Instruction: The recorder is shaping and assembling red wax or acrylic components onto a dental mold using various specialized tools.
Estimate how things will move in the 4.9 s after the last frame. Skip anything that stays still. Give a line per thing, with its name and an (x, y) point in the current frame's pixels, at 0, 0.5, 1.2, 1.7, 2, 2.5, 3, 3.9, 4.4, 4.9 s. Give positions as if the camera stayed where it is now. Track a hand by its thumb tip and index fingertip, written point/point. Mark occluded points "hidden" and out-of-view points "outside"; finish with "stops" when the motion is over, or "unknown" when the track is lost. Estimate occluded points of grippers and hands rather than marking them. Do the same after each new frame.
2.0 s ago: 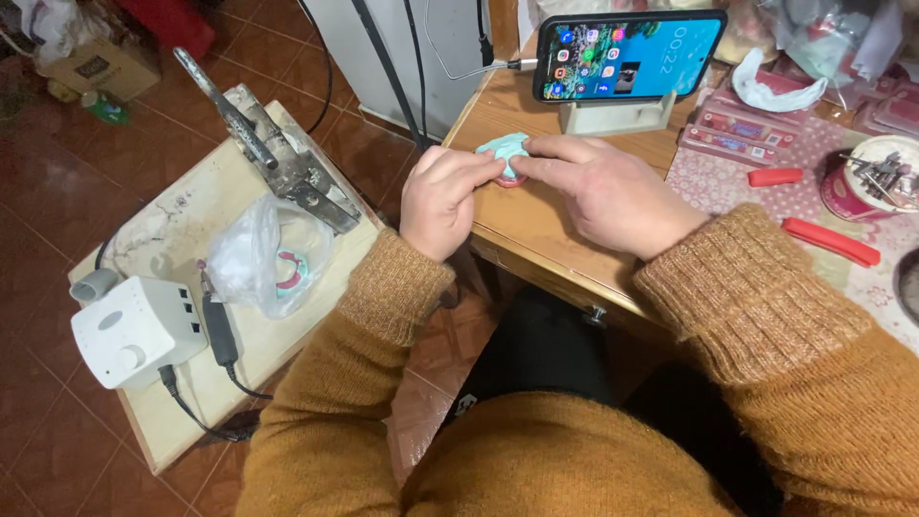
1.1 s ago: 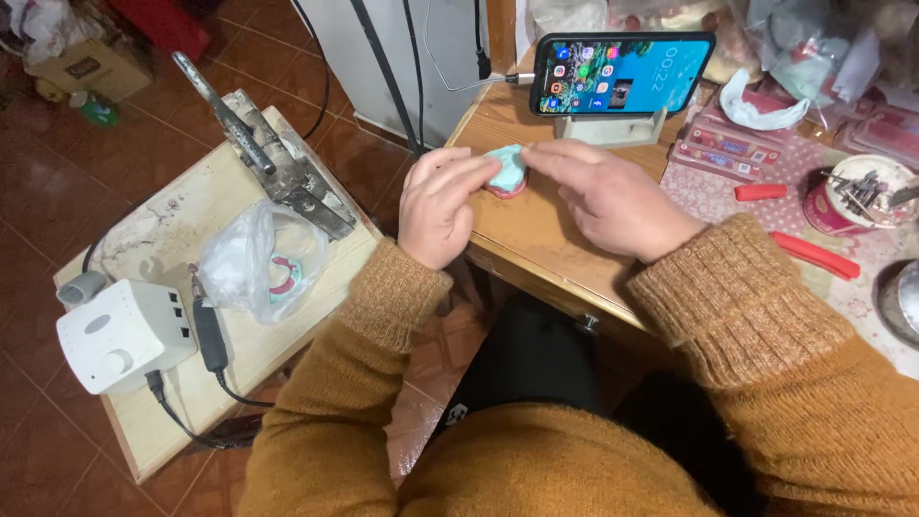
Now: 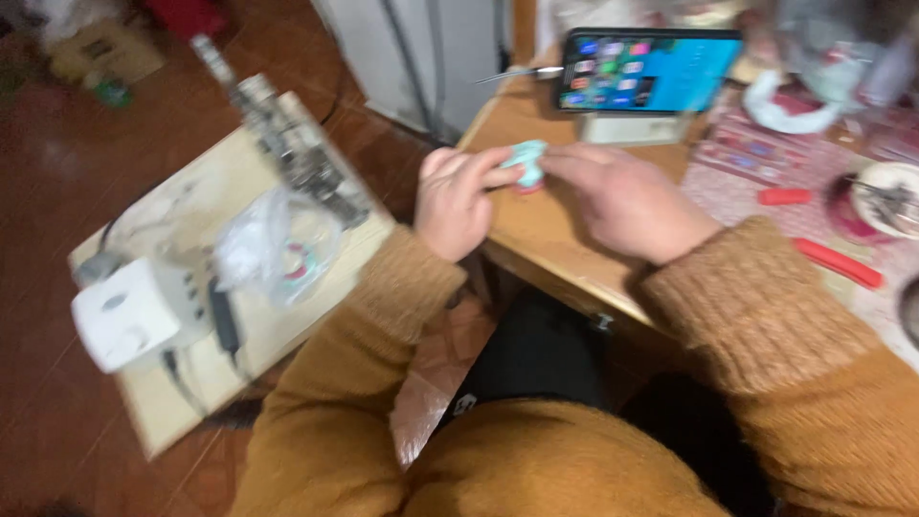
teal dental cast with red wax rim: (526, 164) (509, 173) stops
horseshoe-shaped teal dental mold: (299, 264) (299, 264) (271, 250) (242, 266) (386, 281) (750, 282) (799, 261) (742, 278) (729, 272) (729, 272)
red wax strip: (837, 261) (837, 261) (837, 261) (837, 261) (797, 256) (793, 265) (767, 287) (718, 279) (718, 284) (732, 288)
left hand: (478, 190)/(508, 152) (384, 268)/(398, 253) (279, 257)/(261, 256) (248, 270)/(228, 268) (396, 290)/(381, 268) (742, 316)/(743, 273) (744, 295)/(767, 262) (712, 297)/(727, 271) stops
right hand: (573, 197)/(542, 160) (555, 189)/(549, 172) (530, 274)/(520, 259) (752, 292)/(763, 282) (827, 283)/(831, 281) (799, 290)/(809, 266) (765, 312)/(763, 295) (754, 314)/(761, 271) (737, 308)/(737, 286) (743, 311)/(743, 286)

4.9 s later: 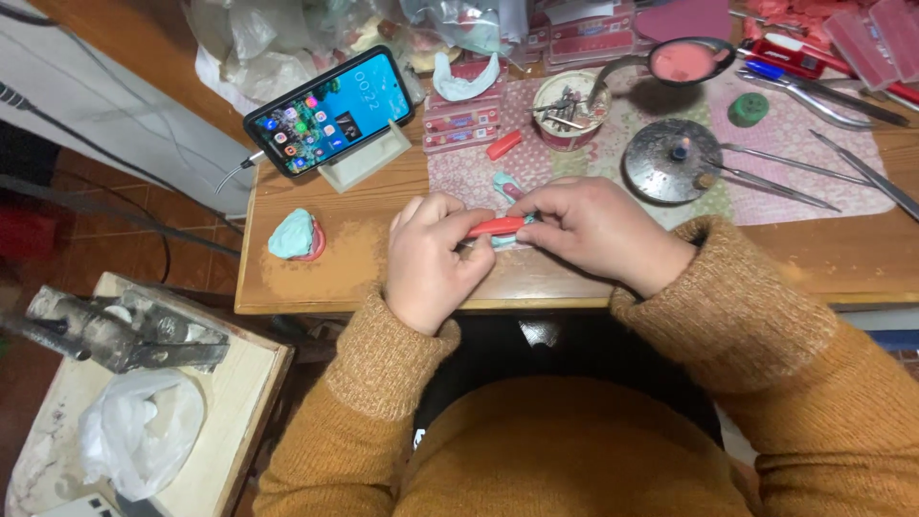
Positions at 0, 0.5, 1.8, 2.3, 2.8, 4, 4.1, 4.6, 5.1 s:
red wax strip: (497, 227) (575, 254) (623, 228) (625, 227) (622, 226) (649, 228) (652, 225) (618, 233) (594, 244)
flat metal wax knife: (882, 181) (882, 181) (641, 248) (637, 248) (633, 255) (826, 125) (835, 124) (863, 139) (863, 139)
left hand: (484, 242)/(488, 219) (573, 256)/(578, 243) (626, 243)/(605, 248) (622, 245)/(604, 248) (618, 246)/(606, 246) (660, 242)/(647, 231) (664, 234)/(653, 223) (649, 254)/(639, 211) (624, 251)/(615, 225)
right hand: (524, 237)/(514, 216) (653, 242)/(661, 211) (673, 285)/(653, 248) (672, 288)/(648, 250) (686, 286)/(648, 249) (852, 148)/(851, 118) (849, 149)/(847, 120) (648, 228)/(630, 237) (615, 226)/(606, 257)

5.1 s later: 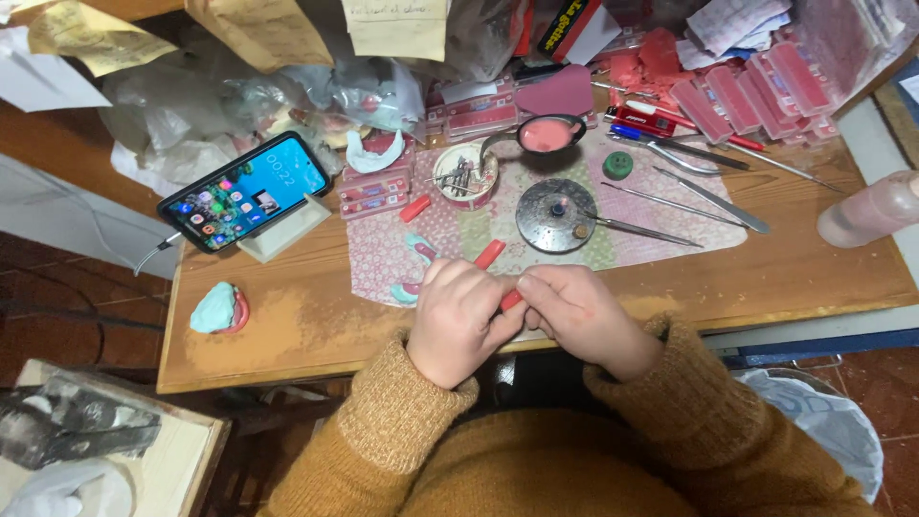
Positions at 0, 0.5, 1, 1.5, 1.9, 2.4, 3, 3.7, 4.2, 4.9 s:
red wax strip: (511, 299) (517, 304) (515, 302) (520, 292) (522, 292) (525, 302) (527, 302) (529, 301) (563, 201) (573, 200)
left hand: (527, 309)/(514, 287) (526, 310)/(514, 300) (530, 309)/(519, 289) (536, 310)/(524, 276) (521, 309)/(514, 278) (530, 318)/(521, 292) (534, 317)/(523, 296) (536, 314)/(518, 296) (522, 318)/(488, 247) (419, 318)/(387, 271)
right hand: (524, 283)/(522, 311) (520, 285)/(518, 323) (526, 281)/(527, 310) (536, 272)/(519, 299) (535, 303)/(532, 277) (536, 307)/(532, 290) (535, 307)/(533, 292) (537, 305)/(534, 292) (572, 213)/(577, 190) (581, 211)/(589, 188)

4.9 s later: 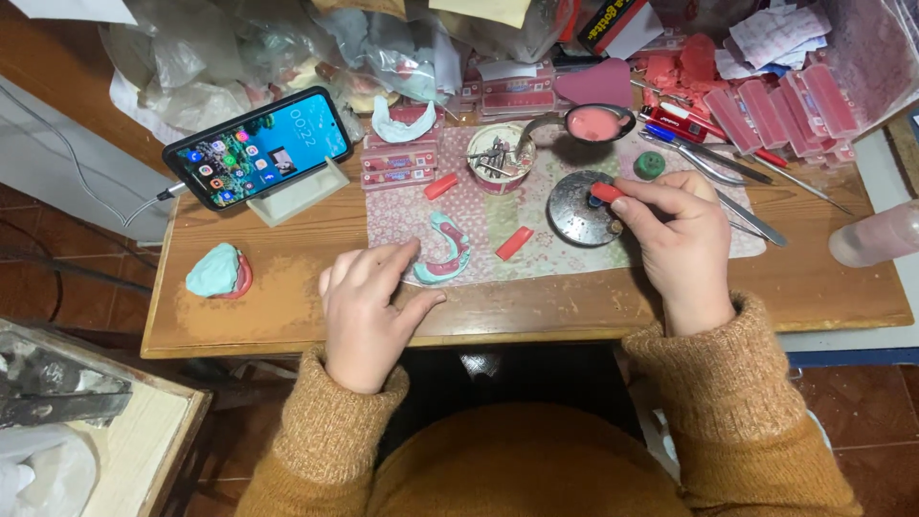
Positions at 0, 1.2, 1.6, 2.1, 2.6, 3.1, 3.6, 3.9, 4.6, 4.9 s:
horseshoe-shaped teal dental mold: (445, 250) (442, 276) stops
red wax strip: (606, 192) (446, 291) (450, 292) (453, 296) (452, 297) (452, 296) (451, 297) (450, 296) (450, 296) (441, 294)
left hand: (442, 297)/(413, 245) (436, 311)/(427, 274) (440, 303)/(437, 285) (442, 307)/(440, 290) (443, 311)/(442, 291) (440, 311)/(437, 291) (447, 308)/(445, 292) (448, 308)/(440, 291) (444, 306)/(437, 294) (432, 311)/(425, 265)
right hand: (613, 205)/(624, 182) (456, 301)/(457, 283) (458, 304)/(456, 280) (457, 304)/(457, 287) (457, 306)/(453, 291) (462, 306)/(456, 285) (467, 306)/(461, 291) (463, 305)/(461, 290) (461, 305)/(459, 292) (489, 295)/(484, 262)

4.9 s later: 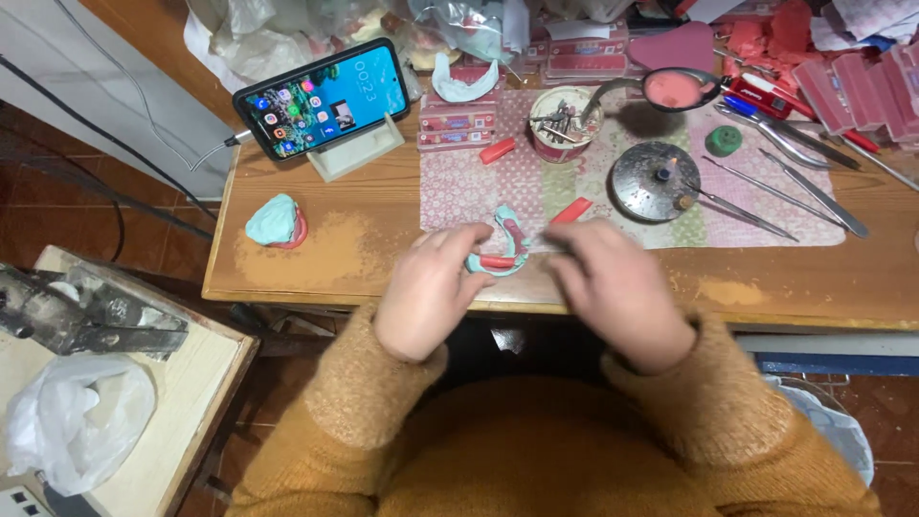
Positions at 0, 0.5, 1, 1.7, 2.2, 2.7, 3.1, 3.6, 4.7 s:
horseshoe-shaped teal dental mold: (504, 246) (508, 258) (511, 228) (511, 240) (508, 224) (507, 223) (508, 222) (508, 223) (517, 225)
red wax strip: (497, 261) (498, 271) (489, 218) (500, 217) stops
short red wax piece: (570, 213) (577, 235) (580, 222) (536, 237) (530, 242) (529, 246) (526, 245) (528, 248) (554, 258)
left hand: (486, 278)/(485, 230) (479, 277)/(502, 225) (460, 200)/(505, 147) (508, 274)/(514, 187) (512, 259)/(517, 237) (511, 257)/(520, 236) (513, 258)/(520, 235) (513, 261)/(522, 237) (544, 271)/(545, 246)
right hand: (547, 266)/(546, 231) (552, 247)/(575, 231) (579, 238)/(598, 222) (547, 243)/(546, 226) (546, 248)/(541, 226) (544, 250)/(537, 228) (543, 254)/(539, 229) (547, 252)/(540, 232) (559, 263)/(560, 242)

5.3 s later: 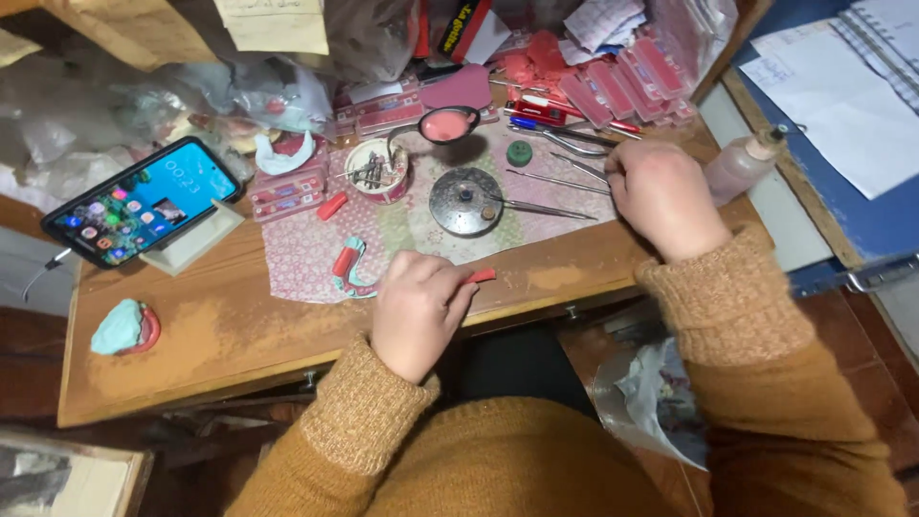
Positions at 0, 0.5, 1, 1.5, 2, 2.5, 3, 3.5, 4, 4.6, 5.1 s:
short red wax piece: (480, 276) (483, 264) (479, 262) (477, 262) (476, 263) (473, 262) (436, 277) (438, 288) (440, 292) (438, 291) (448, 280)
flat metal wax knife: (592, 171) (609, 153) (502, 278) (491, 275) (487, 277) (483, 276) (575, 204) (601, 187) stops
left hand: (470, 287)/(464, 276) (479, 278)/(464, 276) (478, 275)/(463, 278) (476, 273)/(462, 279) (472, 277)/(465, 277) (470, 277)/(461, 281) (444, 286)/(430, 280) (445, 295)/(436, 274) (449, 304)/(435, 288) (449, 293)/(433, 284) (456, 291)/(446, 267)
right hand: (618, 172)/(616, 158) (621, 182)/(621, 161) (523, 292)/(502, 270) (520, 295)/(491, 269) (525, 304)/(497, 275) (520, 299)/(497, 276) (579, 217)/(575, 205) (462, 272)/(453, 285) (453, 280)/(444, 299) (453, 275)/(446, 296) (463, 267)/(457, 289)

